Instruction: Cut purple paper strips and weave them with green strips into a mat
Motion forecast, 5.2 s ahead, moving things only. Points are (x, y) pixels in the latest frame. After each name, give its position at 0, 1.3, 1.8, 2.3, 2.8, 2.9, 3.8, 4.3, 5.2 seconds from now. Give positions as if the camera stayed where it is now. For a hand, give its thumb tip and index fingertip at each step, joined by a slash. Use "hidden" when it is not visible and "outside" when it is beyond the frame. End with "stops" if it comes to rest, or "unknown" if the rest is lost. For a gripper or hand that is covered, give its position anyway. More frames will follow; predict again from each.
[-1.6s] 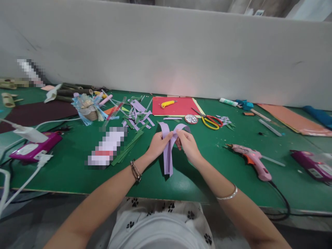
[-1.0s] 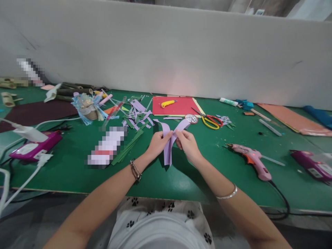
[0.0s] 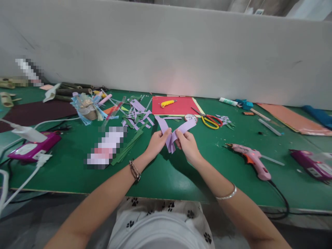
purple paper strip: (164, 128) (164, 123) (163, 124) (167, 131) (178, 144) (175, 143) (191, 166) (194, 160) (190, 162)
purple paper strip: (181, 129) (183, 125) (184, 126) (191, 121) (194, 105) (198, 100) (187, 107) stops
left hand: (172, 129)/(168, 140) (172, 127)/(168, 140) (173, 131)/(169, 146) (182, 138)/(181, 154) (169, 173)/(168, 174) (159, 172)/(165, 172) (165, 165)/(170, 164) (165, 168)/(166, 166) (120, 131)/(120, 123)
right hand: (175, 129)/(179, 142) (173, 130)/(177, 141) (170, 133)/(173, 142) (187, 124)/(188, 127) (195, 100)/(198, 98) (196, 89)/(198, 88) (175, 147)/(170, 137) (176, 165)/(175, 167) (172, 168)/(172, 171)

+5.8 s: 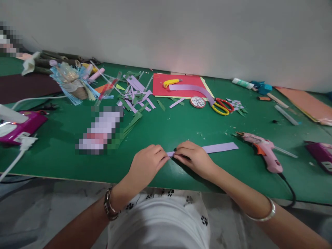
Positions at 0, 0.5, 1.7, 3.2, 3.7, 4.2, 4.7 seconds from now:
purple paper strip: (195, 151) (192, 151) (181, 150) (185, 149) (189, 150) (192, 150) (193, 149)
left hand: (168, 156)/(164, 160) (162, 153)/(158, 158) (156, 154)/(151, 160) (166, 175)/(165, 159) (168, 177)/(167, 159) (169, 177)/(168, 158) (174, 177)/(170, 155)
right hand: (174, 155)/(175, 159) (174, 151)/(178, 156) (169, 149)/(175, 155) (173, 148)/(179, 155) (183, 147)/(187, 154) (184, 147)/(191, 154) (185, 147)/(193, 153)

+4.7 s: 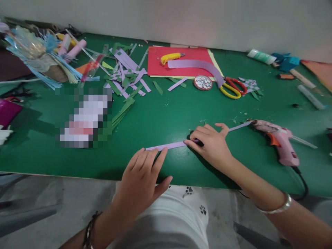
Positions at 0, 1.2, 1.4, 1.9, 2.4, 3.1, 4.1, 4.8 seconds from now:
purple paper strip: (195, 141) (182, 149) (181, 149) stops
left hand: (171, 173)/(167, 148) (172, 147)/(167, 152) (172, 147)/(168, 151) (171, 146)/(167, 151) (169, 146)/(164, 151) (153, 141)/(148, 148) (142, 142)/(135, 149) (127, 143)/(128, 144)
right hand: (185, 138)/(194, 145) (198, 148)/(198, 154) (190, 146)/(189, 153) (187, 144)/(188, 152) (187, 142)/(189, 152) (186, 143)/(188, 151) (163, 144)/(168, 152) (165, 143)/(167, 152)

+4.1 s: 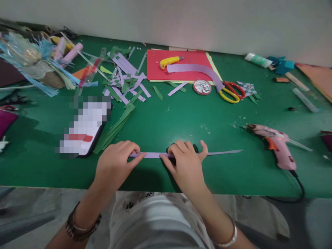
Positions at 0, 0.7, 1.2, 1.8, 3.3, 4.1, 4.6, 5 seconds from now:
left hand: (143, 150)/(137, 156) (129, 151)/(129, 152) (160, 176)/(163, 158) (175, 187)/(170, 157) (185, 188)/(184, 155) (184, 188)/(183, 156) (184, 188)/(184, 156) (184, 190)/(176, 158)
right hand: (164, 151)/(169, 158) (167, 150)/(169, 159) (167, 150)/(169, 158) (197, 151)/(198, 160) (213, 152)/(215, 159) (224, 152)/(224, 159) (240, 156)/(239, 148) (179, 188)/(185, 155)

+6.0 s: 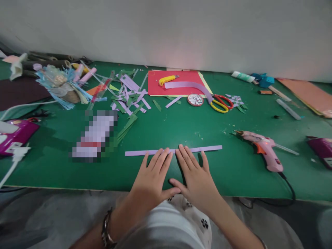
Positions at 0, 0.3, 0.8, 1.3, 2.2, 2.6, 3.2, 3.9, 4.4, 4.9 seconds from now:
purple paper strip: (174, 151) (174, 150) (172, 150) (172, 151) (173, 151) (175, 150) (166, 151) (158, 148) (179, 142) (173, 155)
left hand: (183, 188)/(173, 156) (181, 187)/(171, 155) (175, 179)/(169, 154) (175, 182)/(170, 154) (167, 169)/(168, 154) (164, 150)/(166, 151) (174, 144)/(170, 148) (167, 146)/(161, 151) (140, 129)/(141, 127) (186, 158)/(171, 165)
right hand: (170, 175)/(174, 151) (173, 168)/(169, 151) (172, 171)/(169, 150) (182, 170)/(180, 149) (215, 156)/(211, 146) (203, 146)/(201, 147) (197, 148)/(193, 151) (202, 153)/(209, 167) (219, 159)/(225, 170) (206, 154)/(197, 155)

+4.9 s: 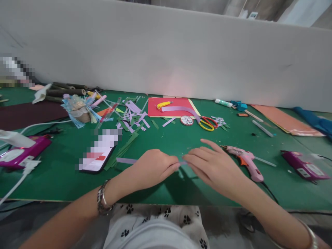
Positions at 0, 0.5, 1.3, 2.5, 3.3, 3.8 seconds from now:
purple paper strip: (169, 163) (167, 168) (159, 167) (172, 160) (169, 173) (179, 173)
left hand: (178, 165)/(167, 173) (176, 169)/(169, 181) (171, 169)/(162, 176) (138, 151)/(134, 159) (168, 173)/(165, 176) (181, 172)/(171, 180)
right hand: (193, 160)/(187, 163) (186, 162)/(187, 172) (188, 165)/(187, 167) (210, 163)/(216, 178) (190, 171)/(196, 182) (184, 172)/(189, 183)

